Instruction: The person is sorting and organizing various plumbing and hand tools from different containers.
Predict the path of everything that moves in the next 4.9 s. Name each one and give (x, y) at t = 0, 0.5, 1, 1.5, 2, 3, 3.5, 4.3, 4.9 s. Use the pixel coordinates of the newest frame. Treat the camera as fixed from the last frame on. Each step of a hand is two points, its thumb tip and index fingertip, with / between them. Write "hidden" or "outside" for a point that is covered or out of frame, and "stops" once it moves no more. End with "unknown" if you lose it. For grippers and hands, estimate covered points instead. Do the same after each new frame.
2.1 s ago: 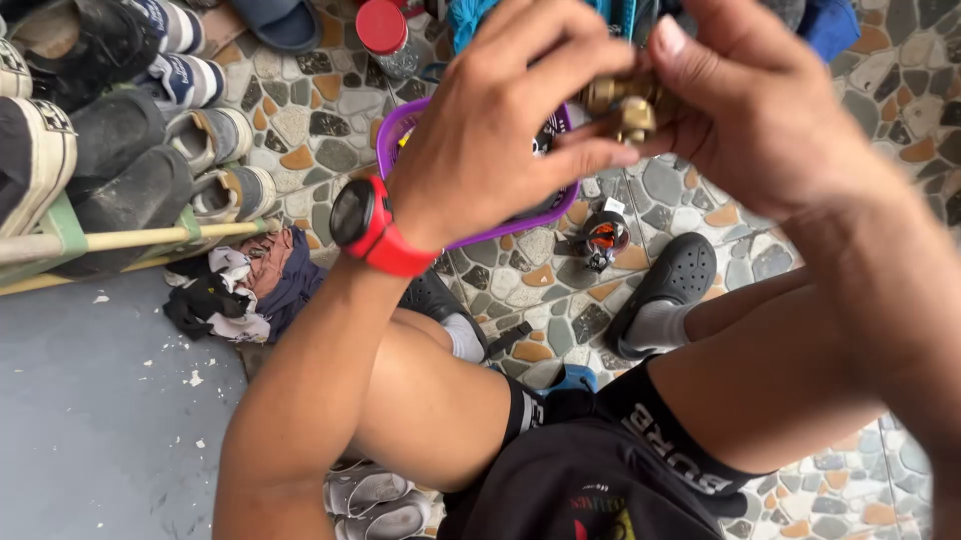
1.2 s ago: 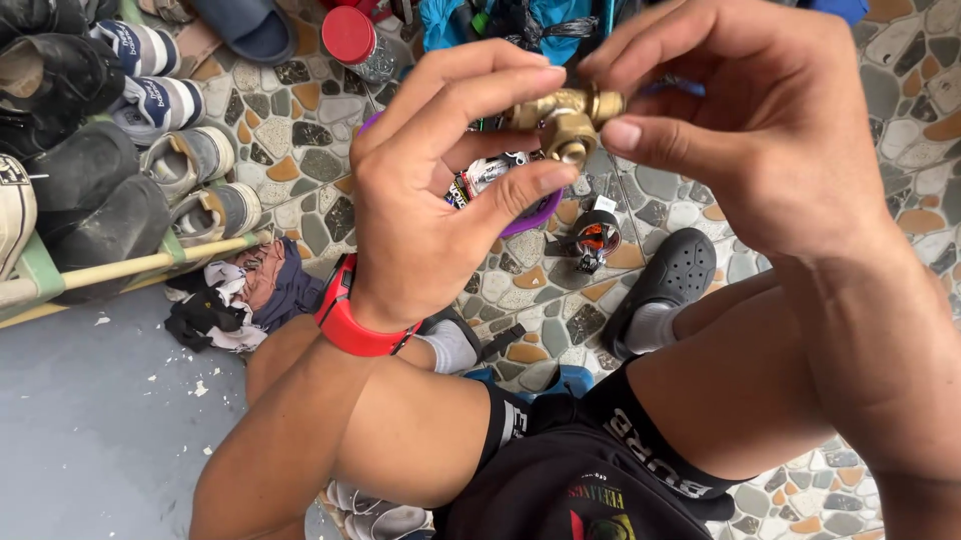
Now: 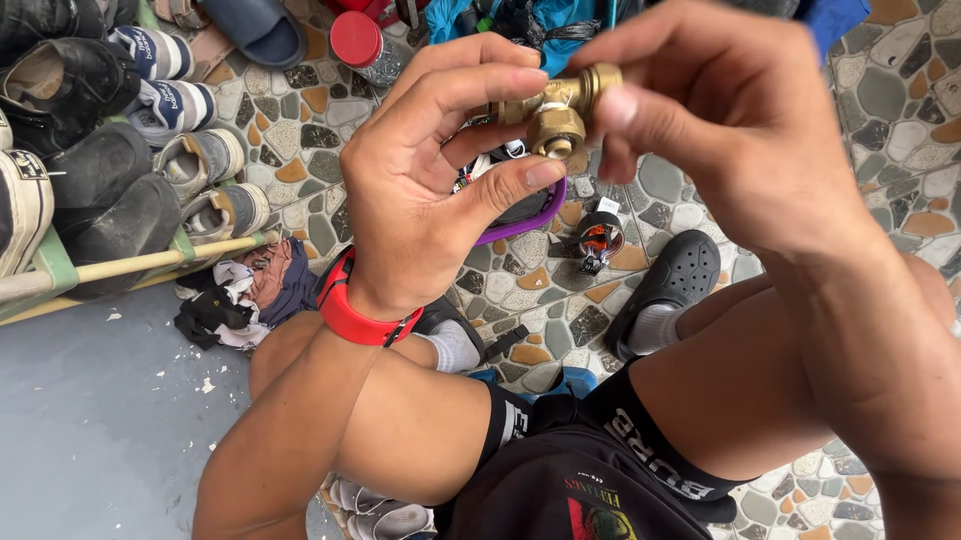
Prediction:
brass tee pipe fitting: (556, 105) (546, 105) (540, 102) (540, 95) (504, 104) (567, 137) (573, 150) stops
brass compression nut: (604, 90) (595, 87) (598, 78) (628, 58) (669, 106) (628, 108) (639, 129) (628, 142) (612, 139)
left hand: (550, 163)/(528, 94) (544, 163)/(524, 100) (543, 161)/(520, 105) (531, 154)/(509, 90) (431, 121)/(485, 68) (560, 217)/(547, 178) (572, 225)/(526, 152) (573, 231)/(529, 156) (565, 213)/(523, 157)
right hand: (610, 108)/(596, 52) (618, 95)/(612, 73) (596, 105)/(579, 54) (616, 104)/(628, 34) (697, 138)/(677, 57) (676, 104)/(650, 86) (633, 106)/(613, 98) (627, 149)/(625, 103) (603, 163)/(604, 104)

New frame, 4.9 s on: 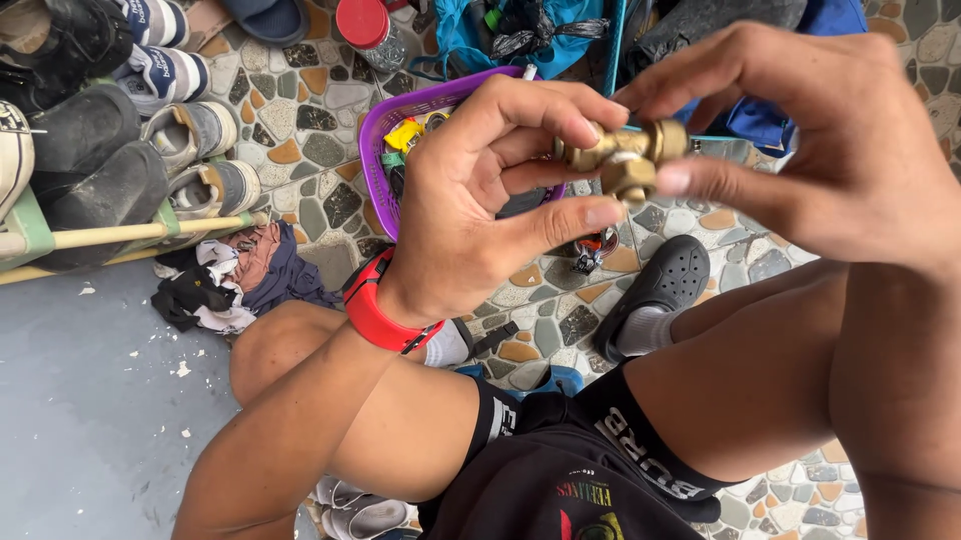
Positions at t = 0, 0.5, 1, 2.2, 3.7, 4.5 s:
brass tee pipe fitting: (622, 153) (616, 146) (619, 150) (555, 175) (590, 151) hidden
brass compression nut: (667, 143) (658, 135) (663, 139) (590, 158) (625, 144) hidden
left hand: (609, 213)/(573, 152) (604, 207)/(557, 154) (604, 214)/(556, 166) (553, 133)/(543, 120) (577, 179)/(563, 131) (408, 22)/(421, 24)
right hand: (656, 165)/(660, 106) (672, 120)/(655, 93) (696, 84)/(656, 93) (605, 189)/(600, 118) (631, 170)/(619, 126) (484, 35)/(490, 34)

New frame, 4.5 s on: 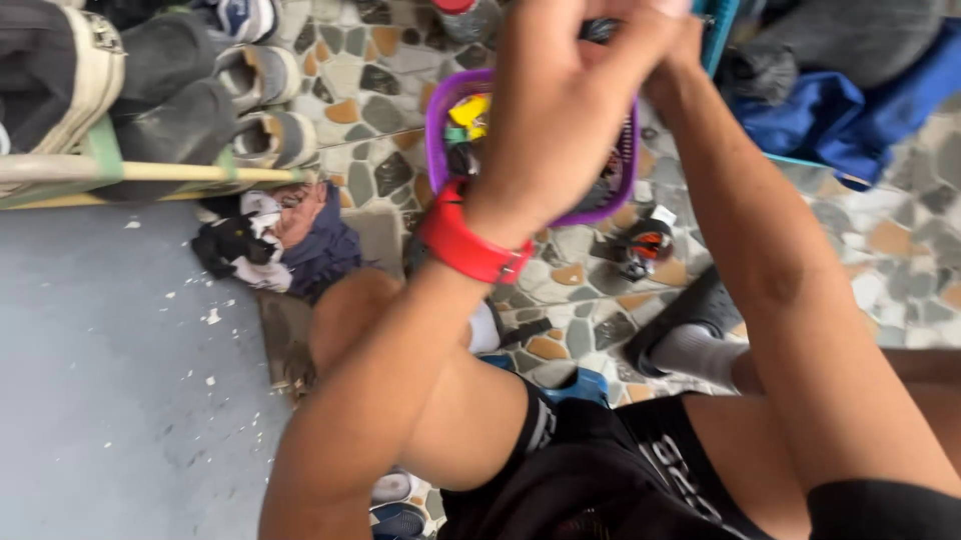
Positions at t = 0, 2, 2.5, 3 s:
roll of tape: (649, 241) (667, 278) (613, 206) hidden
orange and white package: (655, 233) (683, 262) (664, 276) (664, 276)
left hand: outside/(671, 3) (626, 196)/(624, 185) unknown
right hand: (608, 21)/(613, 21) (673, 270)/(694, 255) (626, 203)/(642, 186) (542, 136)/(550, 135)

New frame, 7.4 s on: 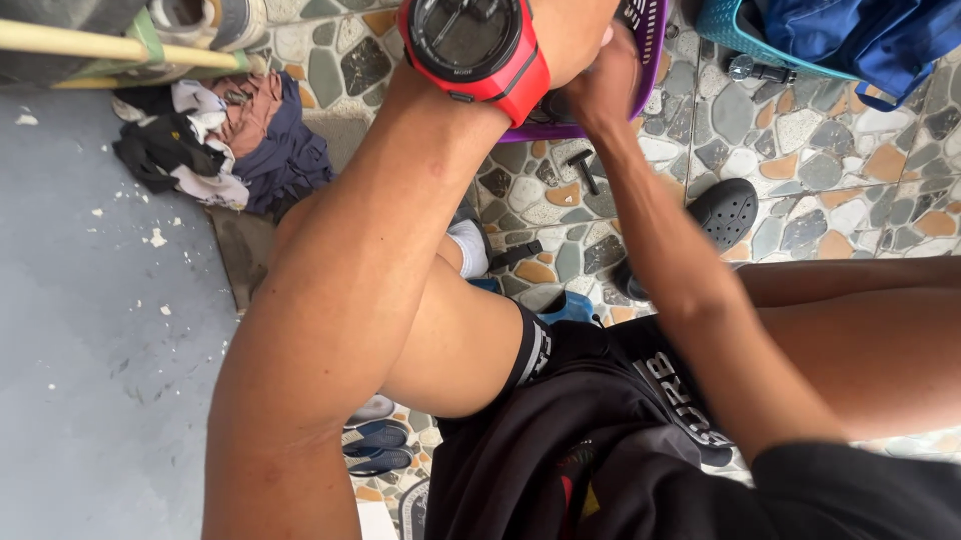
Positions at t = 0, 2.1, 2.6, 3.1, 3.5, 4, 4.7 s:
black wristwatch: (760, 71) (720, 89) (645, 45) (665, 28) (763, 27) outside (750, 130)
right hand: (565, 59)/(574, 40) (713, 103)/(721, 104) (671, 38)/(665, 34) (676, 41)/(688, 3) (785, 35)/outside (829, 38)/outside (837, 167)/(912, 137)

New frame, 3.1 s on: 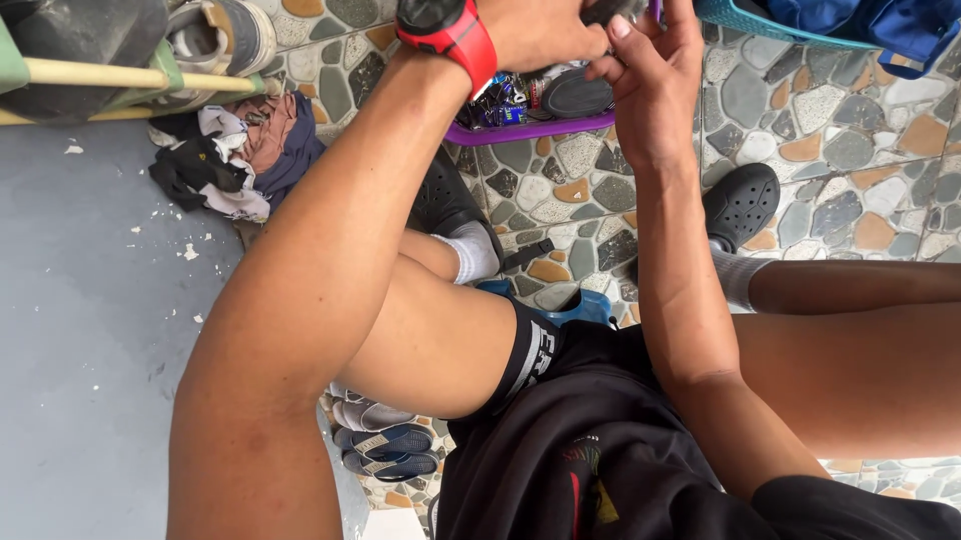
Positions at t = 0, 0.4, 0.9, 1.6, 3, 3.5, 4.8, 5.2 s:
black wristwatch: (613, 9) outside outside (685, 96) (543, 45) hidden hidden hidden
left hand: (604, 35)/(582, 36) (653, 10)/outside outside (726, 140)/(743, 67) (524, 36)/(518, 24) (555, 80)/(557, 68) (457, 73)/(451, 43) (415, 66)/(401, 39)
right hand: (622, 20)/outside outside outside (770, 121)/(838, 81) (728, 28)/(721, 6) (747, 59)/(746, 37) unknown

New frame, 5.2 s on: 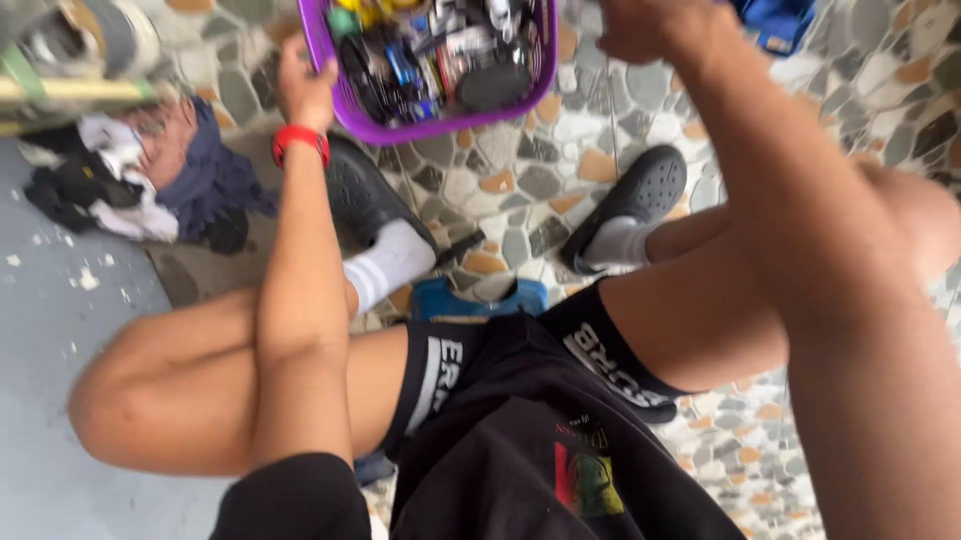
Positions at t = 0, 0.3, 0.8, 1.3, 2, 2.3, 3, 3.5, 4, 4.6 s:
purple plastic basket of odds and ends: (431, 45) outside (531, 1) outside outside (910, 74) (951, 286) outside (917, 263) (917, 263)
teal basket with dark and blue cloth: (743, 18) (743, 18) (743, 18) (743, 18) (743, 18) outside (856, 191) (916, 198) (852, 186) (852, 186)
left hand: (334, 61)/(314, 34) (373, 82)/(359, 61) (393, 23)/outside unknown
right hand: (604, 42)/(613, 16) (566, 7)/outside (627, 81)/(630, 69) (799, 25)/(804, 24) (728, 102)/(728, 100) (815, 174)/(803, 171) (859, 324)/(869, 319) (852, 323)/(892, 320) unknown

